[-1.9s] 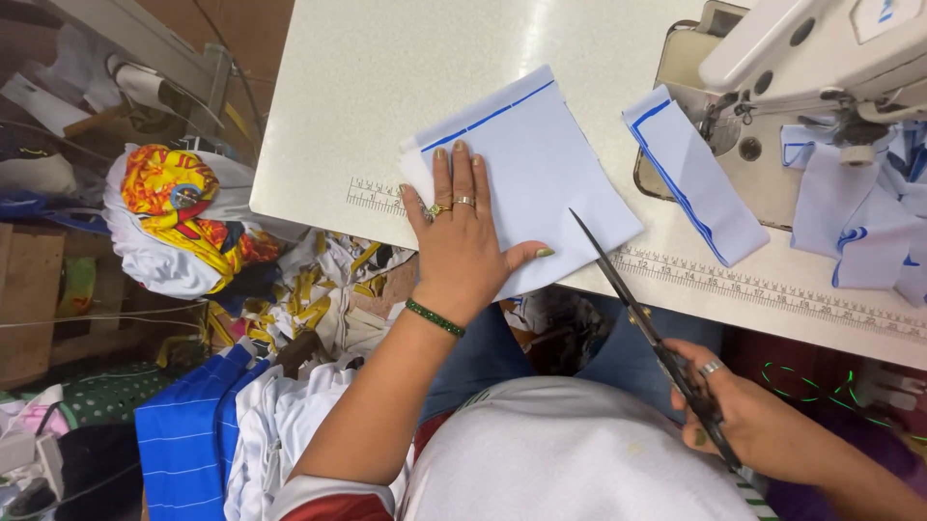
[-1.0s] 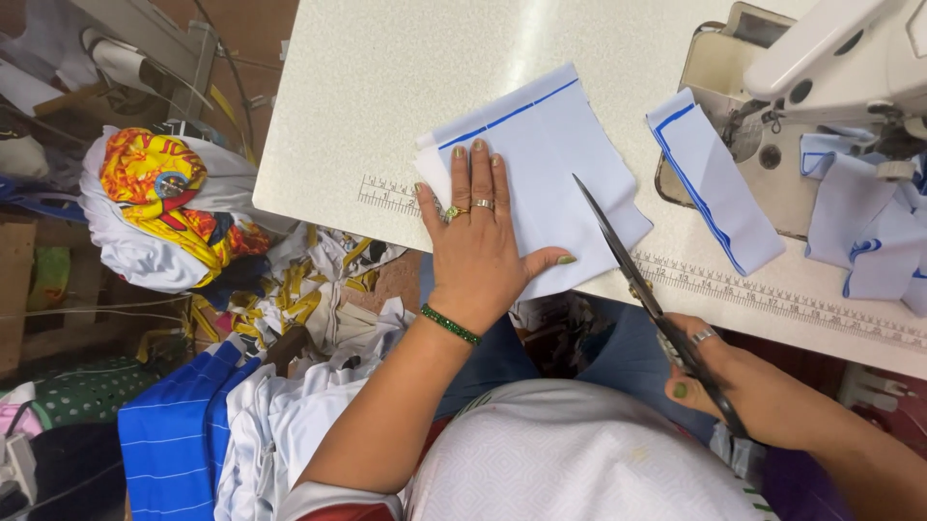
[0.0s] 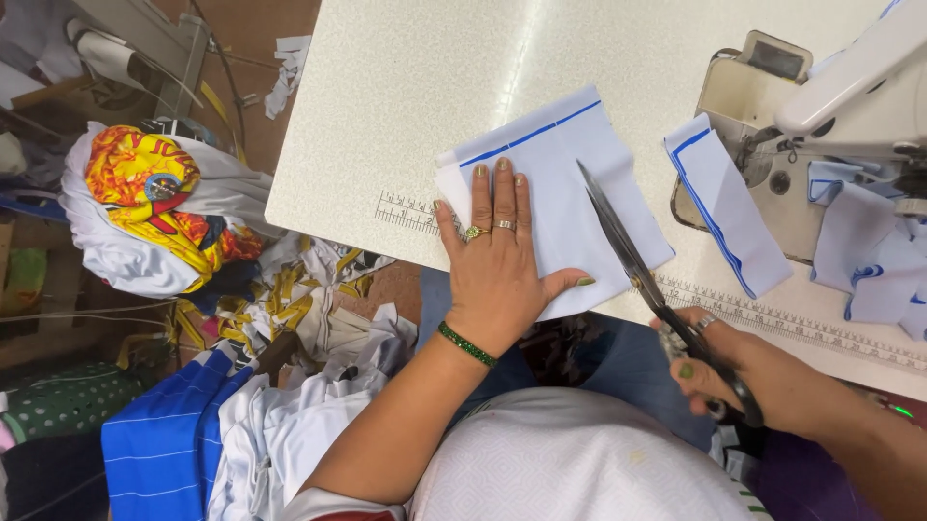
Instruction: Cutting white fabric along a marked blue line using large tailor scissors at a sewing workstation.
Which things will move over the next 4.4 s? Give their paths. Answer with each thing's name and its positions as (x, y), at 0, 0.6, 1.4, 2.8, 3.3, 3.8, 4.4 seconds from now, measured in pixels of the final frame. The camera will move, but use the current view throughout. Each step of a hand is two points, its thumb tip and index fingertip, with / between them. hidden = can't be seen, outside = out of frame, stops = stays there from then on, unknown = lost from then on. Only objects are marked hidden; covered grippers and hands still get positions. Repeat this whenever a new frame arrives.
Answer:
large black tailor scissors: (660, 301) (648, 277) (630, 228) (745, 315) (833, 396) (873, 403) (878, 410)
white fabric panel with blue line: (559, 205) (566, 202) (563, 197) (548, 216) (533, 206) stops
white fabric strip with blue edge: (727, 207) (727, 207) (727, 207) (727, 207) (728, 208) (745, 246) (765, 228)
white fabric strip with blue edge: hidden hidden hidden (648, 167) (648, 167) (705, 176) (787, 283)
left hand: (591, 275)/(521, 175) (554, 222)/(507, 134) (558, 222)/(508, 143) (562, 223)/(509, 141) (709, 258)/(735, 183) (731, 269)/(748, 198) (790, 251)/(760, 200)
right hand: (672, 364)/(651, 335) (658, 333)/(642, 314) (653, 282)/(624, 268) (774, 373)/(724, 338) (851, 452)/(801, 403) (888, 459)/(835, 412) (882, 461)/(837, 416)

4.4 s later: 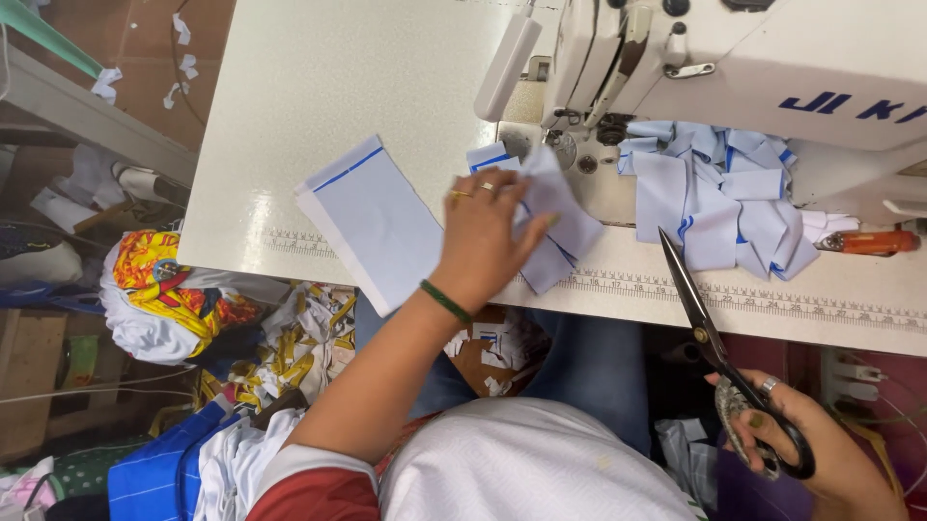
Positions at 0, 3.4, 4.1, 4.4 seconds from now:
large black tailor scissors: (714, 352) (763, 223) stops
right hand: (735, 404)/(707, 371) outside (677, 273)/(696, 251) (690, 273)/(703, 259)

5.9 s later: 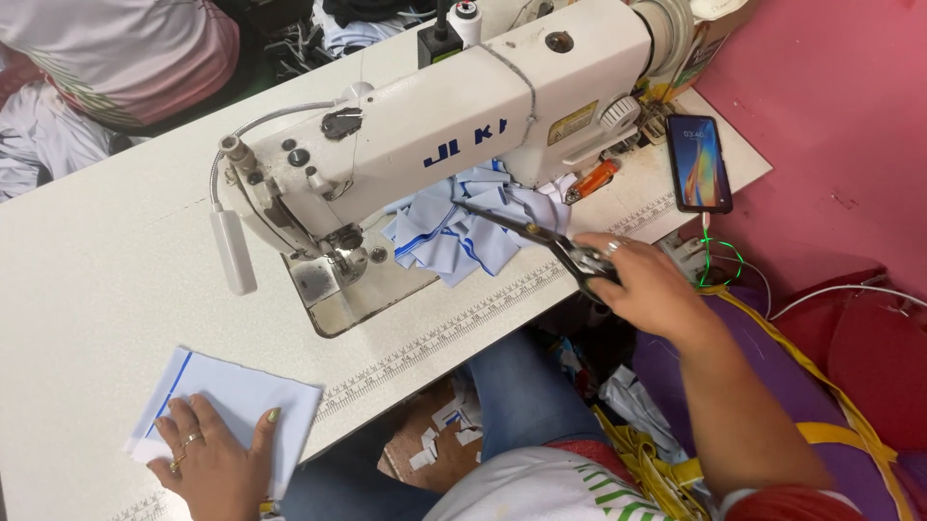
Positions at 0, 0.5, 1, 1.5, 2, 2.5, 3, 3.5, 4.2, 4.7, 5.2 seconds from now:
large black tailor scissors: (547, 239) (502, 327) (465, 305) (437, 294) stops
white fabric panel with blue line: (232, 423) (233, 423) (230, 418) (230, 408) stops
right hand: (595, 284)/(577, 238) (573, 355)/(535, 307) (522, 341)/(488, 292) (488, 324)/(463, 283) stops

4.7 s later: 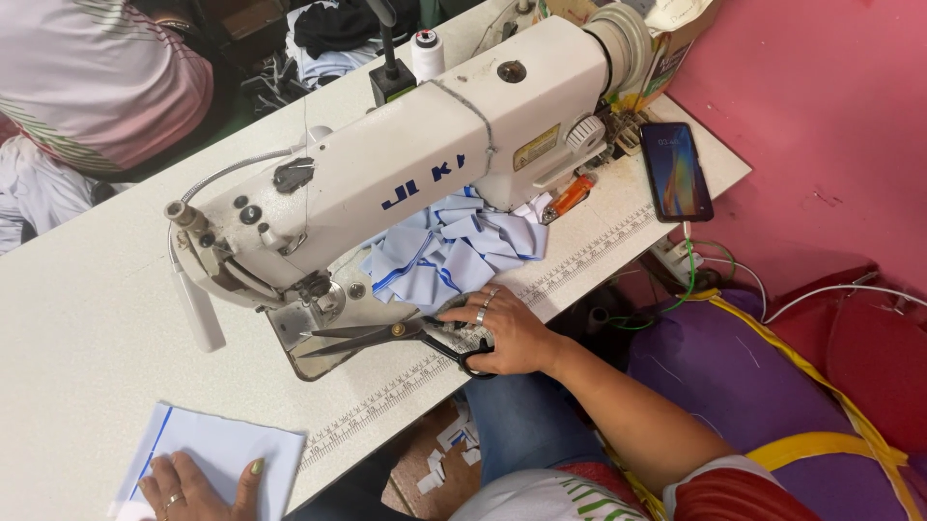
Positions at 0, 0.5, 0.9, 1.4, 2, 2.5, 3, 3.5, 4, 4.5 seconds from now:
large black tailor scissors: (414, 330) (414, 331) (413, 331) (412, 330) (413, 329) (409, 331) (408, 330) (430, 411) (414, 441) (388, 399)
right hand: (470, 356)/(441, 318) (470, 356)/(440, 318) (471, 356)/(442, 319) (470, 356)/(442, 317) (470, 355)/(442, 319) (477, 352)/(446, 316) (482, 348)/(449, 314) (486, 412)/(464, 385) (488, 478)/(457, 412) (468, 425)/(429, 374)

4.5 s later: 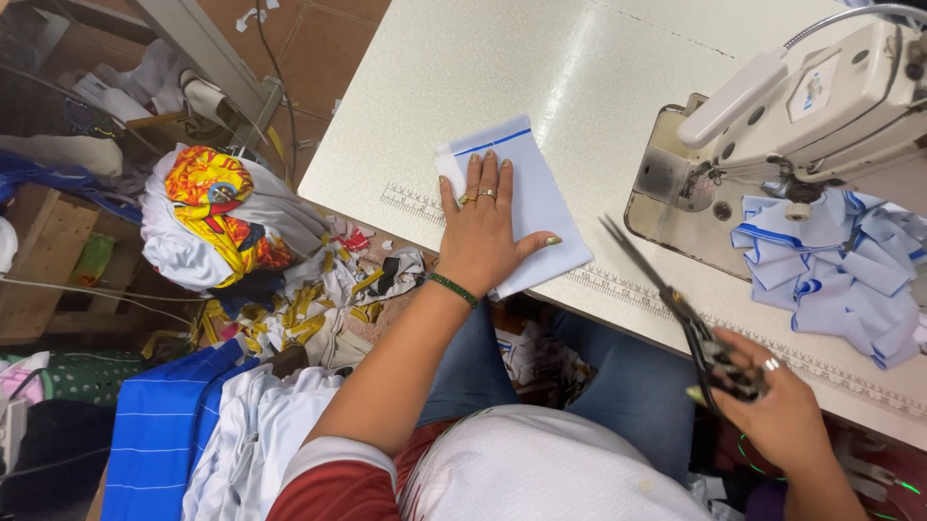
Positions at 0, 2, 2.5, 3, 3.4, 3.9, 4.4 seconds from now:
large black tailor scissors: (681, 311) (733, 268) (733, 268) (713, 272) (710, 269) (697, 259) (725, 266)
right hand: (706, 396)/(717, 331) (822, 357)/(861, 337) (761, 359)/(781, 331) (725, 349)/(743, 302) (748, 335)/(733, 280) (714, 321)/(729, 270) (729, 327)/(771, 285)

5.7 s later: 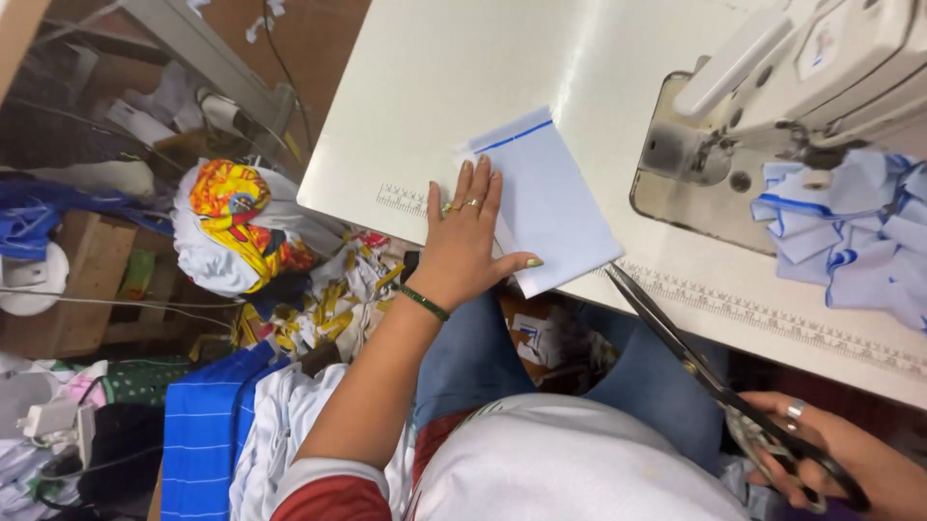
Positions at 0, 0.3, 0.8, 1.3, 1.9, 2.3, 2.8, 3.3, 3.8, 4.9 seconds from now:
large black tailor scissors: (713, 384) (688, 382) (628, 336) (627, 330) (602, 291) (603, 290) (587, 268) (581, 250) (567, 225) (586, 249)
white fabric panel with blue line: (540, 203) (537, 201) (532, 198) (527, 198) (525, 195) (527, 195) (525, 195) (526, 196) (520, 200) hidden
right hand: (765, 416)/(732, 402) (727, 417)/(708, 399) (676, 363)/(638, 358) (648, 392)/(632, 347) (615, 355)/(602, 319) (616, 358)/(615, 327) (594, 328)/(602, 306) (587, 303)/(593, 284) (572, 277)/(582, 268) (622, 313)/(624, 235)

